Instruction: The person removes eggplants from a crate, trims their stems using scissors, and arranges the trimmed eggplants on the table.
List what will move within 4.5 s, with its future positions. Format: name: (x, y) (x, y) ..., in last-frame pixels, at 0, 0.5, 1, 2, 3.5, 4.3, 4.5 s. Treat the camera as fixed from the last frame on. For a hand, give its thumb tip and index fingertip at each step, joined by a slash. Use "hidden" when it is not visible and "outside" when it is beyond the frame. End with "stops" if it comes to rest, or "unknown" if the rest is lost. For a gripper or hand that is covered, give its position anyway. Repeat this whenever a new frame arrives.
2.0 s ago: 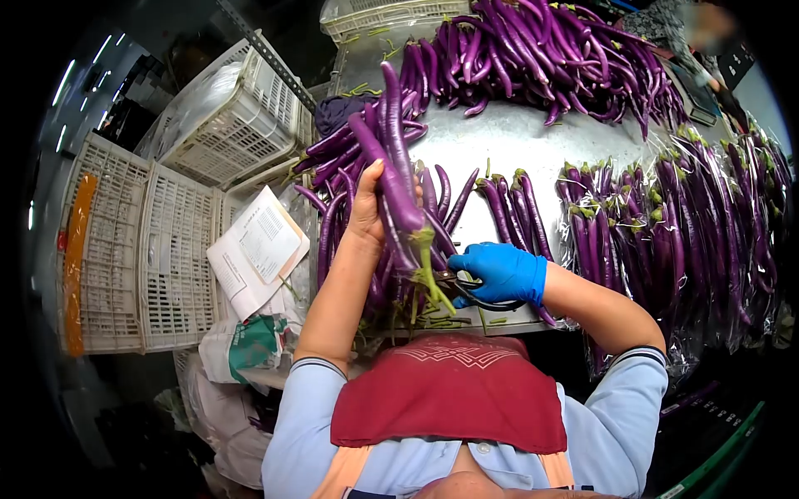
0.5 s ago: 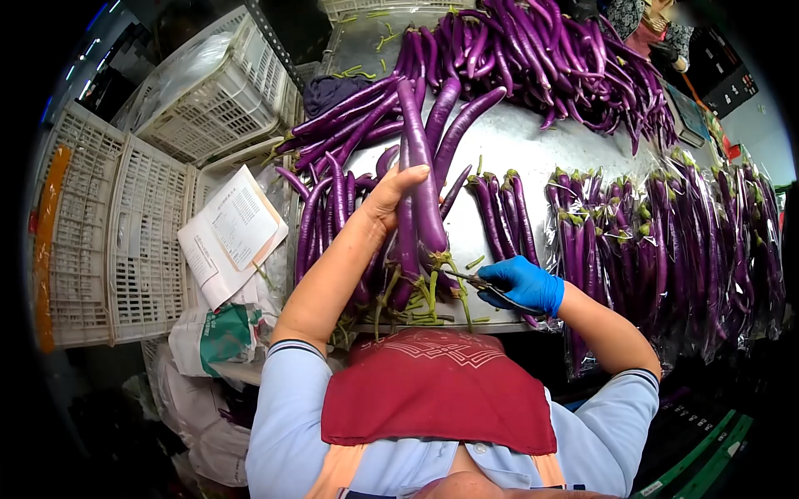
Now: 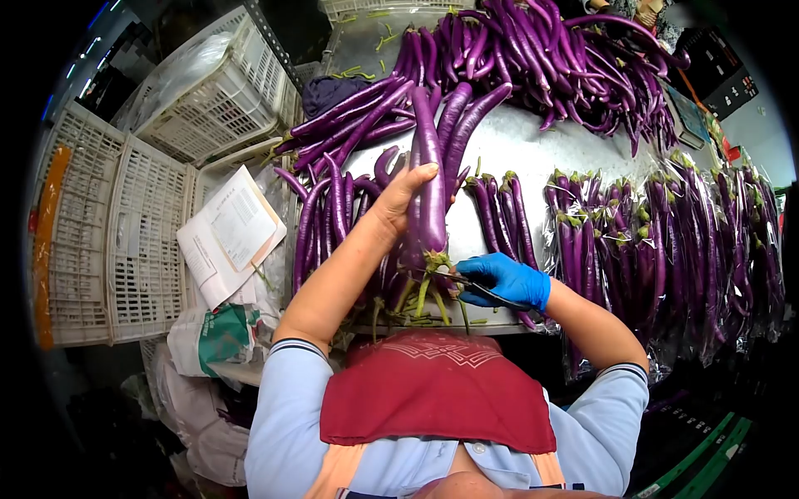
black scissors: (477, 288) (468, 278) (461, 294) (462, 304) (477, 288) (464, 299) (465, 297)
bunch of purple eggplants: (431, 175) (424, 168) (426, 161) (524, 259) (518, 249) stops
bunch of purple eggplants: hidden hidden hidden hidden (353, 228) (315, 237) (281, 245)
left hand: (434, 164)/(445, 168) (438, 158)/(433, 148) (433, 147)/(424, 142) (514, 236)/(552, 241) (339, 138)/(345, 121) (319, 237)/(326, 234) (294, 244)/(286, 238)
right hand: (463, 299)/(451, 277) (473, 288)/(464, 271) (446, 298)/(442, 283) (450, 308)/(450, 302) (467, 300)/(463, 289) (444, 301)/(441, 290) (447, 301)/(443, 293)

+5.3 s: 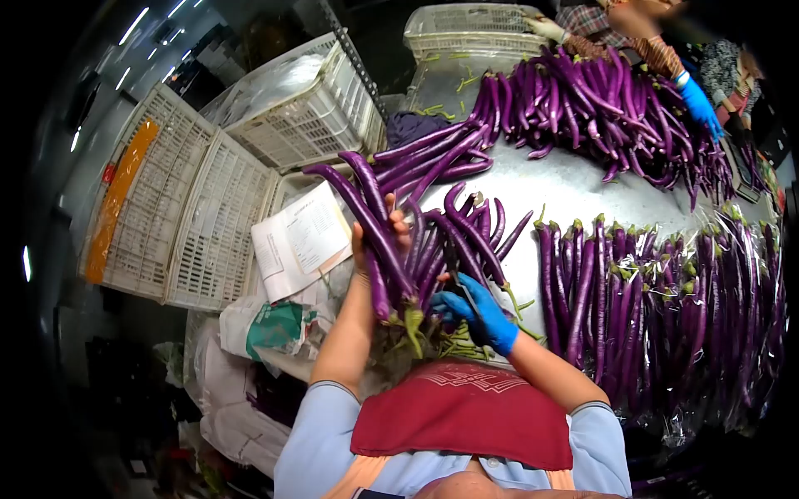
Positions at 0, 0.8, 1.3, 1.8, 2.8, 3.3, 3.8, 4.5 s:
black scissors: (464, 297) (479, 298) (478, 297) (512, 349) (511, 335) (514, 341) (515, 373) (519, 359)
bunch of purple eggplants: (378, 237) (457, 247) (455, 234) (445, 230) (491, 232) (488, 205) (595, 218) (576, 303)
left hand: (355, 224)/(391, 197) (441, 235)/(465, 239) (444, 237)/(468, 244) (430, 204)/(459, 216) (501, 227)/(503, 228) (509, 227)/(489, 195) (567, 278)/(580, 215) (570, 283)/(596, 287)
right hand: (445, 294)/(440, 278) (472, 302)/(479, 274) (461, 302)/(469, 270) (502, 365)/(500, 337) (509, 348)/(510, 329) (501, 350)/(504, 341) (501, 368)/(507, 362) (506, 357)/(509, 353)

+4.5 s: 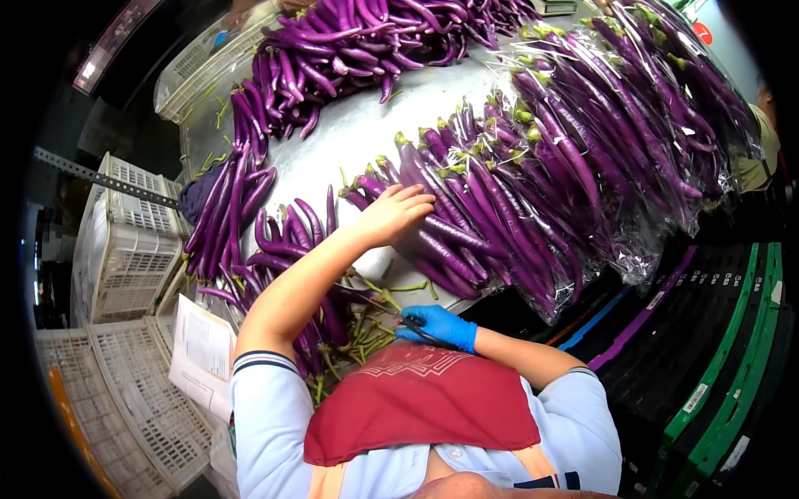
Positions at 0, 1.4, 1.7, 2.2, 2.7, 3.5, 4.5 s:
black scissors: (412, 326) (399, 301) (400, 299) (398, 296) (400, 283) (393, 291) (324, 254)
bunch of purple eggplants: (431, 231) (414, 223) stops
single long purple eggplant: hidden (462, 175) (457, 136) (289, 177) (217, 238) (172, 232) (193, 226)
pair of curved purple eggplants: (306, 273) (306, 273) (306, 273) (306, 273) (306, 273) (306, 273) (289, 265)
left hand: (404, 223)/(432, 207) (444, 176)/(456, 161) (426, 144)/(461, 133) (298, 212)/(307, 207) (240, 250)/(260, 262) (198, 243)/(187, 231) (307, 273)/(302, 276)
right hand: (397, 335)/(400, 326) (391, 314)/(394, 304) (391, 312)/(396, 304) (397, 312)/(396, 307) (396, 303)/(394, 295) (386, 310)/(386, 299) (314, 267)/(310, 243)

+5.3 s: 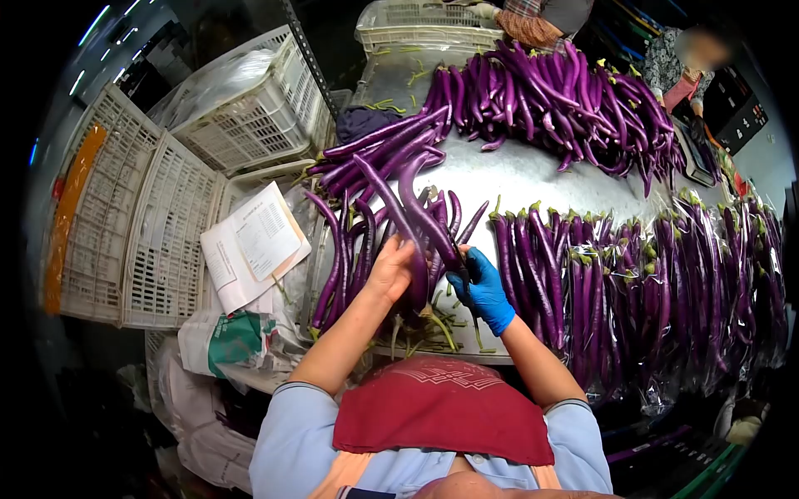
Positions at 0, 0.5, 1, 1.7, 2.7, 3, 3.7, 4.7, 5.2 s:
black scissors: (462, 268) (452, 267) (422, 288) (482, 337) (480, 356) (484, 349) (478, 317) (463, 319) (459, 319)
pair of curved purple eggplants: (415, 227) (419, 223) (412, 225) (387, 225) (535, 198) (564, 287) (561, 275) stops
bunch of slender purple eggplants: (341, 256) (341, 256) (341, 256) (341, 256) (341, 256) (341, 256) (341, 256) (341, 262) (292, 249)
left hand: (413, 241)/(414, 229) (409, 235)/(417, 227) (424, 244)/(432, 240) (374, 238)/(406, 201) (520, 240)/(539, 196) (558, 279)/(585, 271) (333, 259)/(327, 257) (350, 281)/(334, 265) (276, 248)/(303, 220)
right hand: (448, 276)/(453, 251) (442, 279)/(452, 253) (438, 300)/(426, 275) (468, 349)/(469, 323) (472, 363)/(478, 353) (476, 353)/(484, 347) (467, 329)/(468, 321) (451, 330)/(451, 322) (447, 330)/(447, 318)

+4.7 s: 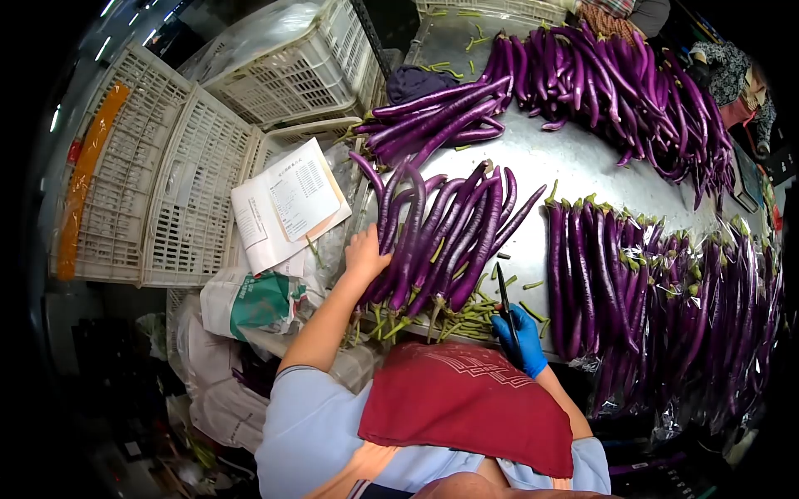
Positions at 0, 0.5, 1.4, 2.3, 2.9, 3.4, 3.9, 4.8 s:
black scissors: (507, 309) (504, 310) (514, 353) (537, 336) (518, 347) (519, 336) (536, 322) (521, 321)
bunch of slender purple eggplants: (383, 231) (333, 218) (495, 204) (531, 204) (627, 214) (622, 293) (614, 281) (614, 281)
left hand: (391, 252)/(376, 233) (316, 216)/(348, 186) (490, 198)/(523, 176) (548, 212)/(549, 187) (591, 254)/(609, 222) (606, 275)/(632, 281) (429, 210)/(418, 194) (421, 207)/(415, 197)
right hand: (493, 320)/(494, 310) (490, 320)/(491, 306) (498, 358)/(499, 337) (528, 345)/(532, 340) (507, 352)/(511, 344) (507, 339)/(512, 333) (524, 329)/(523, 321) (508, 327)/(508, 318)

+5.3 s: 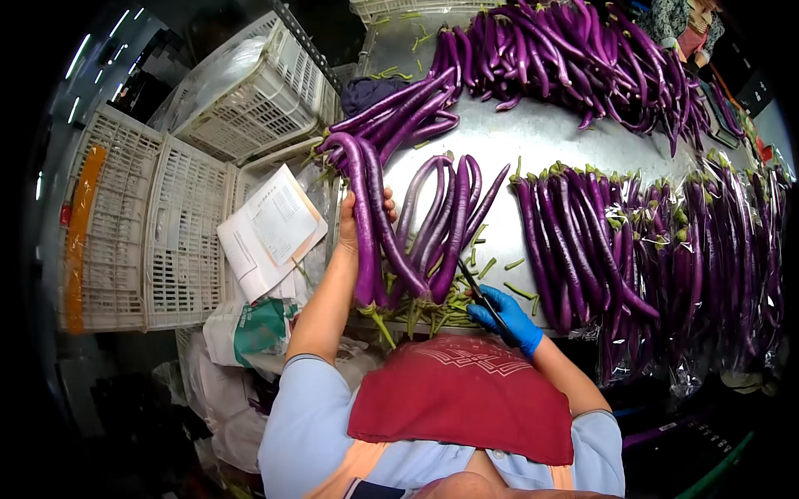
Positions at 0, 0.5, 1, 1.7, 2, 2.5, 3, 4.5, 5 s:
black scissors: (484, 302) (495, 314) (498, 316) (506, 306) (505, 298) (507, 297) (506, 300) (511, 307) (518, 317)
bunch of curved purple eggplants: (372, 225) (383, 200) (353, 198) (404, 213) (426, 194) (399, 200) (410, 146) (492, 199) (500, 193)
left hand: (348, 192)/(382, 176) (390, 179)/(398, 177) (355, 228)/(385, 171) (417, 211)/(450, 196) (434, 205)/(461, 165) (433, 200)/(453, 179) (432, 158)/(446, 105) (502, 171)/(497, 172) (508, 170)/(500, 164)
right hand: (470, 311)/(467, 298) (485, 330)/(486, 308) (488, 330)/(489, 309) (494, 315)/(490, 307) (498, 312)/(493, 301) (498, 310)/(494, 302) (497, 316)/(493, 303) (513, 314)/(518, 309) (514, 330)/(515, 314)

